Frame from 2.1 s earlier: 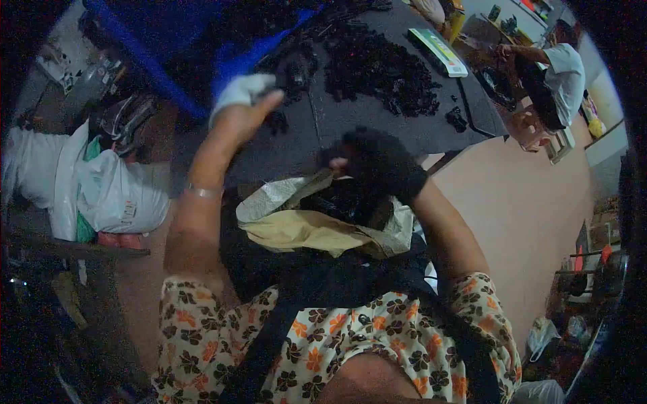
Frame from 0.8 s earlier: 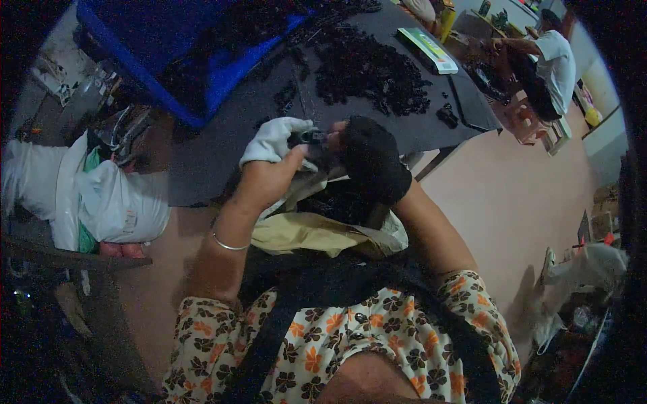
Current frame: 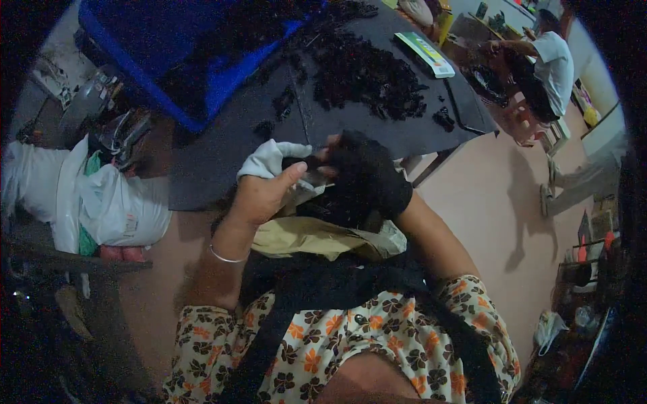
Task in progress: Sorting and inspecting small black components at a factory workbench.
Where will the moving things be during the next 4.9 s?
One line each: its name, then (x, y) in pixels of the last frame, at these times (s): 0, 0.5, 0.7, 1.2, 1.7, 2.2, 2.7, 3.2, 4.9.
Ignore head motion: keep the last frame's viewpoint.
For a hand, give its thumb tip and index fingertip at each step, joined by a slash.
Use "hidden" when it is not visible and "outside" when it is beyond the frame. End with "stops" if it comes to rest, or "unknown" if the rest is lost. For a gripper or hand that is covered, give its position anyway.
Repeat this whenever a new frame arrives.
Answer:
large blue plastic bin: (182, 46) (182, 46) (182, 46) (182, 46) (182, 46) (182, 46) (182, 46) outside (207, 13)
black plastic clip: (301, 164) (310, 171) (325, 182) hidden hidden hidden hidden hidden hidden
left hand: (304, 163)/(306, 152) (297, 175)/(300, 157) (317, 187)/(322, 173) (283, 134)/(273, 110) (306, 81)/(304, 77) (309, 86)/(311, 82) (186, 147)/(172, 131) (239, 90)/(210, 96) (285, 138)/(261, 109)
right hand: (324, 180)/(322, 160) (324, 176)/(327, 152) (330, 185)/(333, 166) (354, 141)/(354, 134) (351, 120)/(353, 116) (351, 122)/(361, 121) (337, 98)/(334, 99) outside outside

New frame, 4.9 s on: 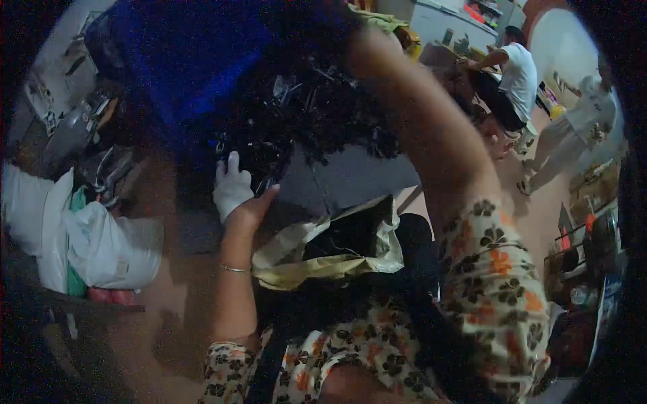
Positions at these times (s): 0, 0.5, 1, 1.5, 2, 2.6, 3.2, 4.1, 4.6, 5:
large blue plastic bin: (197, 56) (228, 89) stops
black plastic clip: hidden hidden hidden (298, 169) (324, 210) (324, 219) hidden hidden hidden hidden
black plastic clip: hidden hidden hidden hidden hidden hidden hidden (315, 204) (324, 208) (327, 215)
left hand: (270, 190)/(243, 160) (297, 162)/(276, 130) (292, 170)/(283, 156) (293, 188)/(287, 176) (326, 218)/(323, 196) (326, 221)/(322, 205) (272, 194)/(269, 167) (297, 207)/(297, 196) (327, 217)/(323, 196) (329, 220)/(326, 202)
right hand: (319, 27)/(320, 10) (356, 144)/(354, 138) (360, 163)/(356, 158) (362, 180)/(358, 173) (351, 215)/(347, 206) (340, 224)/(332, 207) (348, 172)/(351, 164) (340, 216)/(333, 200) (352, 219)/(345, 208) (347, 224)/(341, 211)

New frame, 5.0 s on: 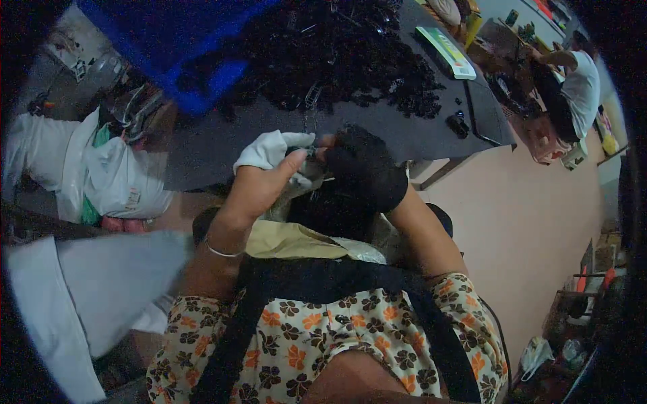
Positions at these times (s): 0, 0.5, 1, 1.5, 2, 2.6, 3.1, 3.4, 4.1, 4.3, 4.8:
black plastic clip: (304, 153) (302, 155) (307, 147) (308, 140) (314, 133) (306, 152) (293, 160) (296, 160) hidden hidden hidden
left hand: (303, 157)/(306, 139) (303, 163)/(294, 120) (306, 163)/(293, 115) (315, 148)/(313, 123) (310, 153)/(308, 118) (293, 144)/(303, 131) (294, 162)/(295, 149) (293, 162)/(295, 146) (320, 93)/(315, 89) (311, 99)/(304, 98) (282, 122)/(287, 106)
right hand: (328, 167)/(321, 151) (320, 162)/(324, 153) (325, 154)/(326, 150) (322, 163)/(322, 153) (324, 151)/(323, 138) (327, 161)/(321, 146) (310, 188)/(305, 166) (307, 171)/(307, 150) (356, 104)/(352, 94) (355, 115)/(350, 105) (343, 138)/(339, 119)

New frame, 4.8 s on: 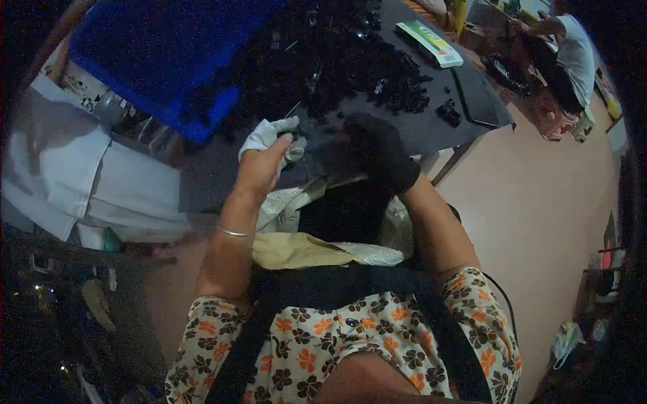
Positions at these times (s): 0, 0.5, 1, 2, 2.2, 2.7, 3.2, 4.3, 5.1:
black plastic clip: (289, 134) (304, 150) (306, 154) hidden hidden hidden hidden hidden hidden
black plastic clip: hidden hidden hidden hidden hidden (267, 141) (279, 144) (299, 163) hidden
left hand: (290, 137)/(293, 122) (306, 160)/(306, 136) (309, 159)/(310, 138) (284, 128)/(273, 107) (276, 123)/(272, 108) (274, 144)/(268, 129) (279, 151)/(274, 137) (302, 164)/(299, 152) (292, 149)/(295, 126)
right hand: (342, 143)/(336, 127) (331, 168)/(325, 149) (334, 170)/(326, 158) (343, 129)/(347, 115) (346, 133)/(343, 122) (334, 144)/(331, 135) (334, 163)/(325, 151) (328, 175)/(320, 162) (393, 100)/(396, 94)

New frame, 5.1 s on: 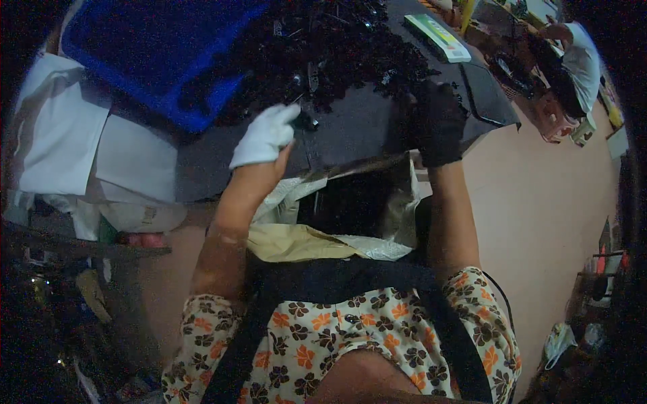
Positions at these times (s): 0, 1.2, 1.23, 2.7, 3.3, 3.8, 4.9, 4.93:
black plastic clip: (305, 121) (304, 130) (307, 130) (305, 141) (302, 141) (315, 130) (313, 160) (313, 161)
left hand: (293, 140)/(297, 115) (297, 137)/(298, 125) (299, 138)/(299, 125) (307, 149)/(309, 128) (301, 147)/(302, 132) (317, 158)/(318, 139) (313, 175)/(310, 155) (313, 176)/(310, 155)
right hand: (404, 93)/(407, 86) (356, 118)/(351, 103) (353, 120)/(347, 106) (333, 156)/(323, 140) (332, 151)/(326, 141) (320, 144)/(324, 144) (317, 167)/(327, 156) (319, 169)/(328, 157)

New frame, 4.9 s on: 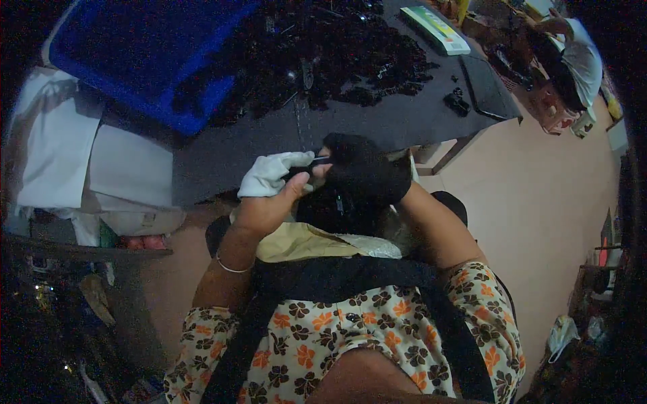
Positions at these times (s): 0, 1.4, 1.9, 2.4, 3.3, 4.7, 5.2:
black plastic clip: hidden (307, 146) (319, 140) (309, 155) hidden hidden hidden
black plastic clip: hidden hidden hidden hidden (290, 105) (318, 116) (329, 146)
left hand: (310, 181)/(306, 159) (292, 130)/(308, 125) (313, 154)/(319, 135) (305, 162)/(309, 145) (283, 116)/(280, 103) (317, 152)/(320, 130) (324, 154)/(326, 139)
right hand: (316, 172)/(325, 159) (337, 155)/(332, 140) (326, 144)/(327, 143) (317, 158)/(324, 139) (360, 115)/(355, 93) (327, 138)/(323, 140) (335, 146)/(340, 132)

